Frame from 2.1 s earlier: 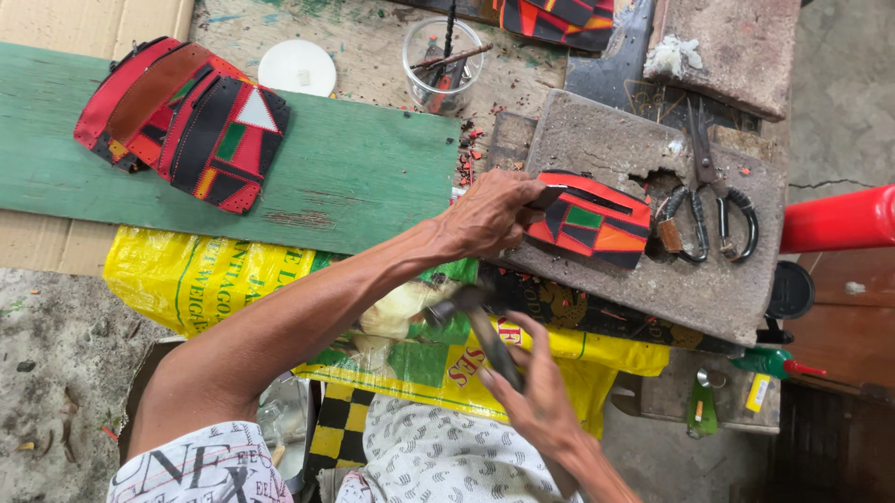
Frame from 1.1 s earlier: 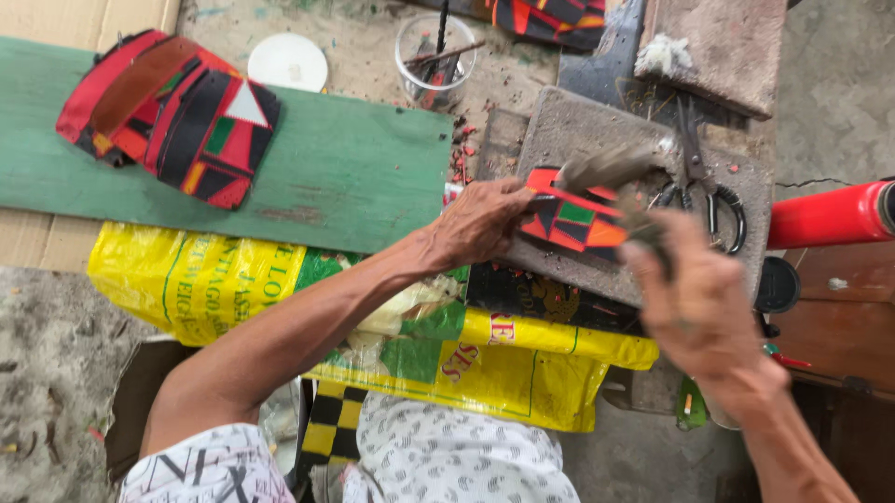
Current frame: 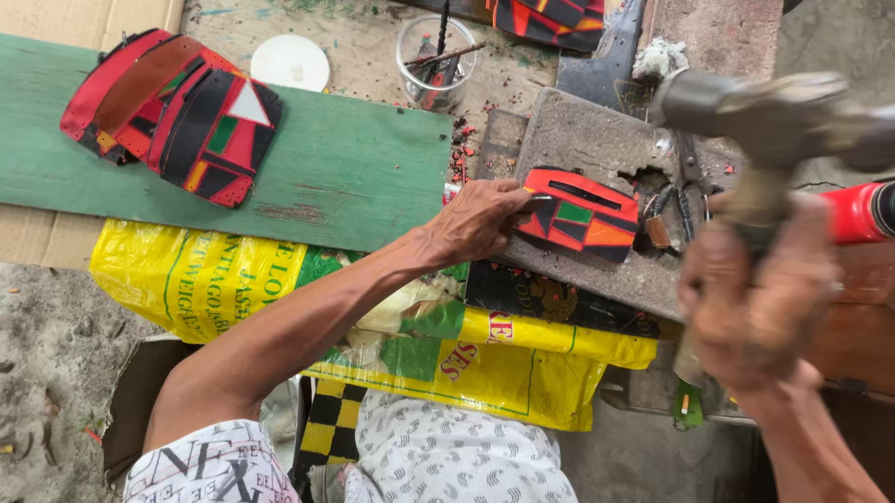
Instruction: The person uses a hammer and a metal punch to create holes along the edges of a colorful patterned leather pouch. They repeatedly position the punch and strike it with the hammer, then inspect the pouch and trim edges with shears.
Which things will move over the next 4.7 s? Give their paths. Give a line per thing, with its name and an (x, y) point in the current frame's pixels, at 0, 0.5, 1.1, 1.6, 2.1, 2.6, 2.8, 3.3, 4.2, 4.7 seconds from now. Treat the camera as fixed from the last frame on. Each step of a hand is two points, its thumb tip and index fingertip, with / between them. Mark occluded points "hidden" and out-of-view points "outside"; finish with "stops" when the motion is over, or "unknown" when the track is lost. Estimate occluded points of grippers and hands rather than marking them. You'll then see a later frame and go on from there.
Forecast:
ball-peen hammer with wooden handle: (762, 189) (625, 228) (580, 242) (577, 245) (583, 244) (580, 243) (583, 242) (655, 191) (629, 212) (595, 242)
red patchwork leather pouch panel with slot: (579, 214) (579, 214) (579, 214) (574, 236) stops
flat metal chisel blade: (537, 201) (540, 201) (536, 140) (537, 152) (527, 166) (534, 175) (539, 186) stops
left hand: (501, 226)/(519, 208) (504, 226)/(519, 212) (528, 159)/(526, 160) (537, 175)/(529, 169) (528, 188)/(520, 186) (522, 192)/(520, 185) (513, 208)/(520, 192) (513, 209)/(521, 196) (512, 216)/(518, 198) (512, 217)/(522, 198)
right hand: (713, 223)/(726, 216) (615, 250)/(624, 241) (580, 266)/(596, 256) (581, 271)/(595, 256) (582, 269)/(597, 254) (581, 269)/(594, 255) (583, 261)/(595, 256) (648, 206)/(659, 209) (618, 226)/(637, 217) (594, 262)/(605, 254)

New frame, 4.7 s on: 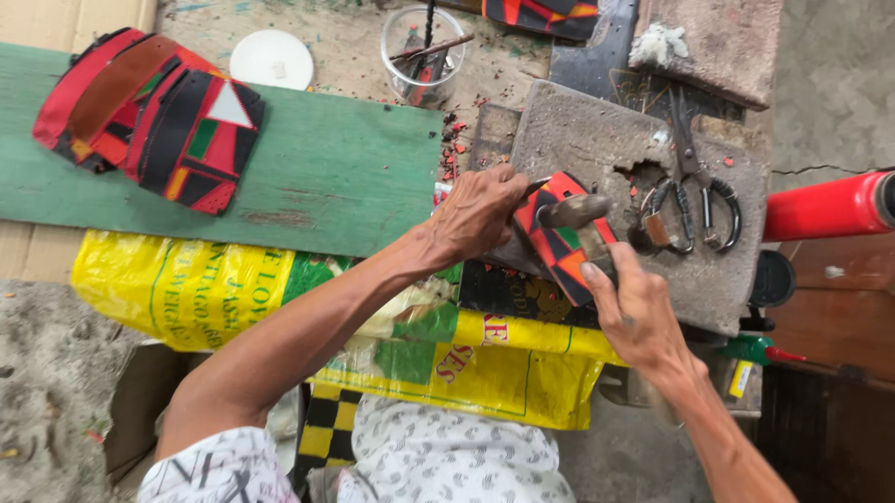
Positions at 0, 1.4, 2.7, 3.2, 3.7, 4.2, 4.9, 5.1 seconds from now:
ball-peen hammer with wooden handle: (593, 243) (577, 250) (568, 236) (577, 221) (573, 221) (575, 223) stops
red patchwork leather pouch panel with slot: (568, 238) (568, 238) (553, 186) stops
flat metal chisel blade: (534, 187) hidden (532, 90) (497, 184) (512, 190) (520, 190) (526, 197) (532, 209)
left hand: (508, 217)/(517, 198) (507, 171)/(515, 172) (530, 120)/(540, 116) (496, 166)/(503, 182) (511, 204)/(509, 199) (520, 202)/(514, 197) (515, 213)/(518, 198) (500, 231)/(517, 205)
right hand: (592, 264)/(603, 255) (575, 280)/(592, 257) (568, 258)/(584, 251) (574, 247)/(589, 237) stops

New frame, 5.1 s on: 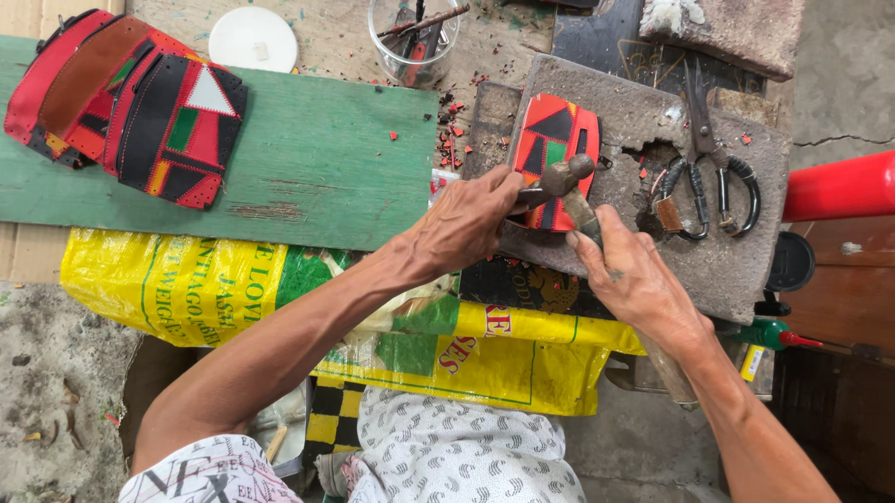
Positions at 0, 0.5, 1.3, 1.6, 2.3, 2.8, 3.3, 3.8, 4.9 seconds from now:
ball-peen hammer with wooden handle: (580, 211) (659, 222) (656, 230) (711, 243) (644, 230) (635, 217) (580, 224) (582, 214) (587, 217)
red patchwork leather pouch panel with slot: (557, 158) (557, 158) (557, 158) (557, 158) (557, 158) (557, 158) (557, 158) (567, 160) (571, 174)
flat metal chisel blade: (529, 194) (535, 196) (533, 206) (534, 203) (534, 209) (532, 196) (538, 195) (542, 102) (501, 154)
left hand: (495, 218)/(512, 190) (504, 219)/(522, 194) (502, 225)/(520, 205) (501, 228)/(516, 206) (500, 228)/(520, 203) (503, 226)/(518, 204) (504, 215)/(522, 197) (545, 126)/(540, 126) (512, 172)/(522, 153)
right hand: (573, 233)/(590, 222) (643, 257)/(652, 251) (643, 253)/(659, 245) (638, 266)/(650, 257) (631, 248)/(649, 237) (627, 253)/(645, 236) (586, 252)/(607, 237) (585, 247)/(604, 232) (586, 241)/(603, 226)

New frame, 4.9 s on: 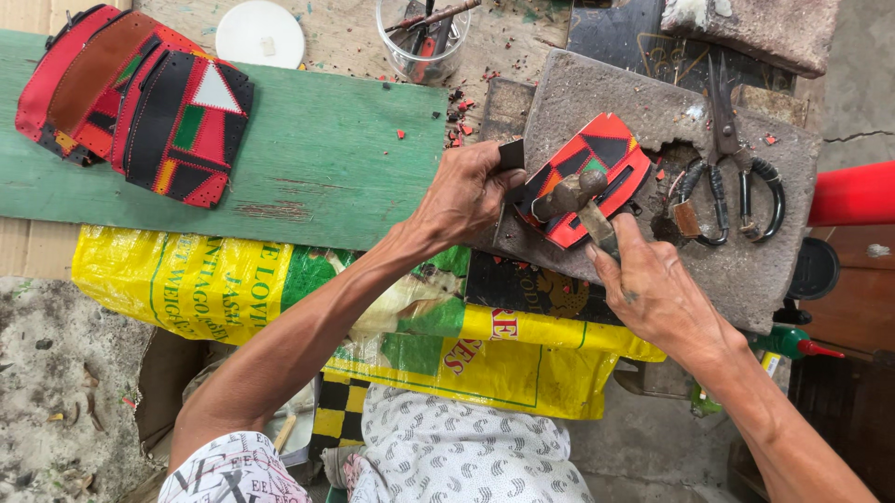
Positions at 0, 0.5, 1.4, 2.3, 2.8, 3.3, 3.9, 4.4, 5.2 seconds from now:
ball-peen hammer with wooden handle: (597, 225) (595, 226) (891, 258) outside (639, 212) (594, 231) (588, 235) (614, 247) (667, 204)
red patchwork leather pouch panel with slot: (582, 179) (582, 179) (582, 179) (582, 179) (582, 179) (582, 179) (590, 179) (566, 167) (556, 187)
flat metal chisel blade: (509, 156) (536, 173) (543, 182) (538, 176) (533, 174) (436, 106) (415, 121) stops
left hand: (519, 178)/(531, 158) (507, 199)/(515, 182) (508, 204)/(522, 187) (514, 204)/(518, 189) (516, 202)/(521, 189) (422, 136)/(411, 120) (593, 153)/(593, 108) (553, 141)/(563, 78) (537, 216)/(519, 179)
right hand: (595, 251)/(614, 235) (597, 255)/(613, 239) (750, 256)/(727, 285) (805, 246)/(793, 272) (624, 251)/(639, 235) (596, 257)/(620, 246) (592, 265)/(615, 254) (611, 265)/(622, 254) (600, 222)/(599, 195)

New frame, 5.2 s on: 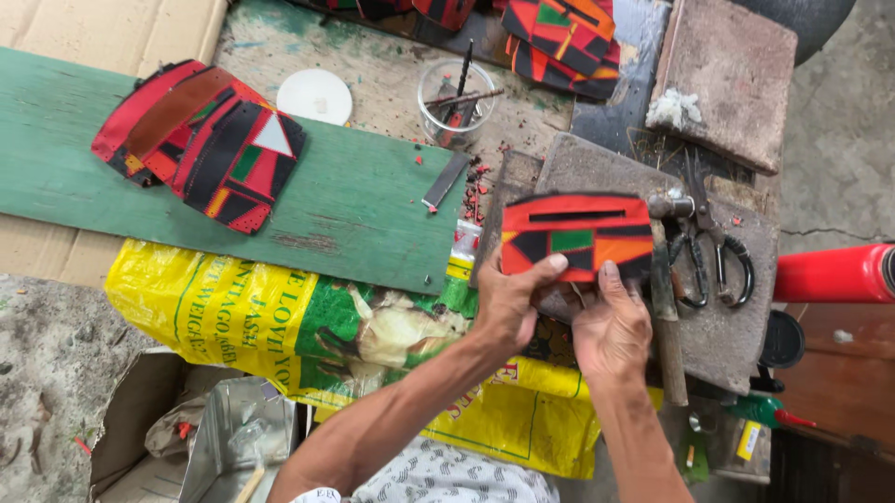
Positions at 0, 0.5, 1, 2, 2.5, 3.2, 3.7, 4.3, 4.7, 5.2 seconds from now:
red patchwork leather pouch panel with slot: (576, 238) (571, 253) (570, 250) (586, 234) (595, 222) (589, 233) (597, 232) (586, 233) stops
thin black metal hole punch: (463, 74) (463, 74) (481, 65) (536, 240) (521, 262) (601, 257) (653, 256) (603, 269) (603, 249) (578, 254)
left hand: (558, 262)/(542, 232) (473, 108)/(477, 104) (489, 69)/(477, 46) (561, 221)/(550, 230) (559, 223)/(541, 234) (538, 253)/(544, 208) (538, 257)/(543, 216) (533, 260)/(537, 218) (537, 261)/(538, 218) (534, 256)/(536, 238)
right hand: (609, 273)/(607, 252) (595, 250)/(593, 240) (592, 246)/(590, 239) (600, 223)/(607, 225) (549, 255)/(534, 241) (603, 253)/(601, 247) (638, 255)/(637, 241) (612, 272)/(598, 254) (607, 251)/(596, 247) (582, 242)/(578, 246)

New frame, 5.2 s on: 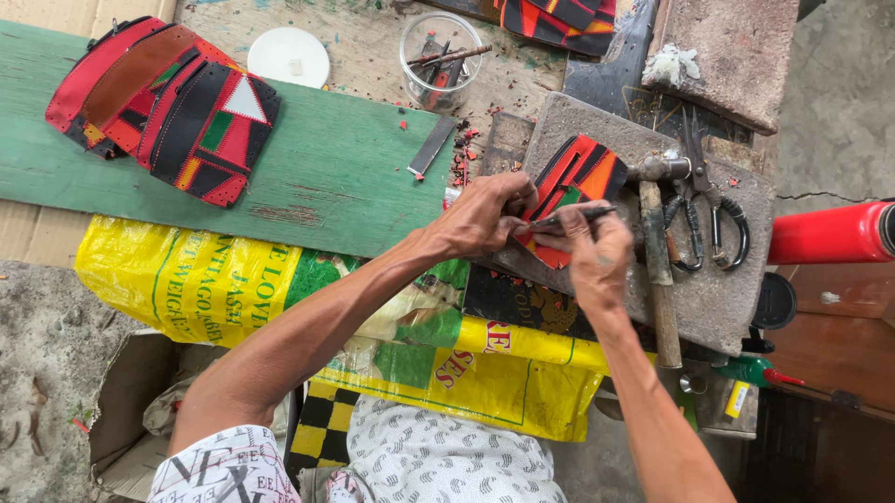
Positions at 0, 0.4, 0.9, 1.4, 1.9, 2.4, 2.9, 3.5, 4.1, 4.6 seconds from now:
ball-peen hammer with wooden handle: (654, 235) (654, 235) (661, 259) (689, 188) (545, 128) (458, 201) (496, 223) (573, 254) hidden (524, 224)
thin black metal hole punch: (566, 221) (565, 221) (567, 222) (569, 223) (556, 204) (550, 205) (545, 207) stops
left hand: (521, 224)/(522, 206) (558, 148)/(563, 145) (669, 200)/(658, 173) (743, 134)/(734, 109) (542, 119)/(562, 58) (476, 180)/(467, 143) (513, 188)/(485, 179) (561, 180)/(530, 163) (582, 157)/(542, 142) (506, 201)/(475, 191)
right hand: (570, 209)/(565, 213) (552, 218)/(551, 221) (534, 263)/(549, 244) (549, 224)/(553, 227) (535, 207)/(542, 213) (533, 208)/(540, 212) (524, 207)/(534, 210) stops

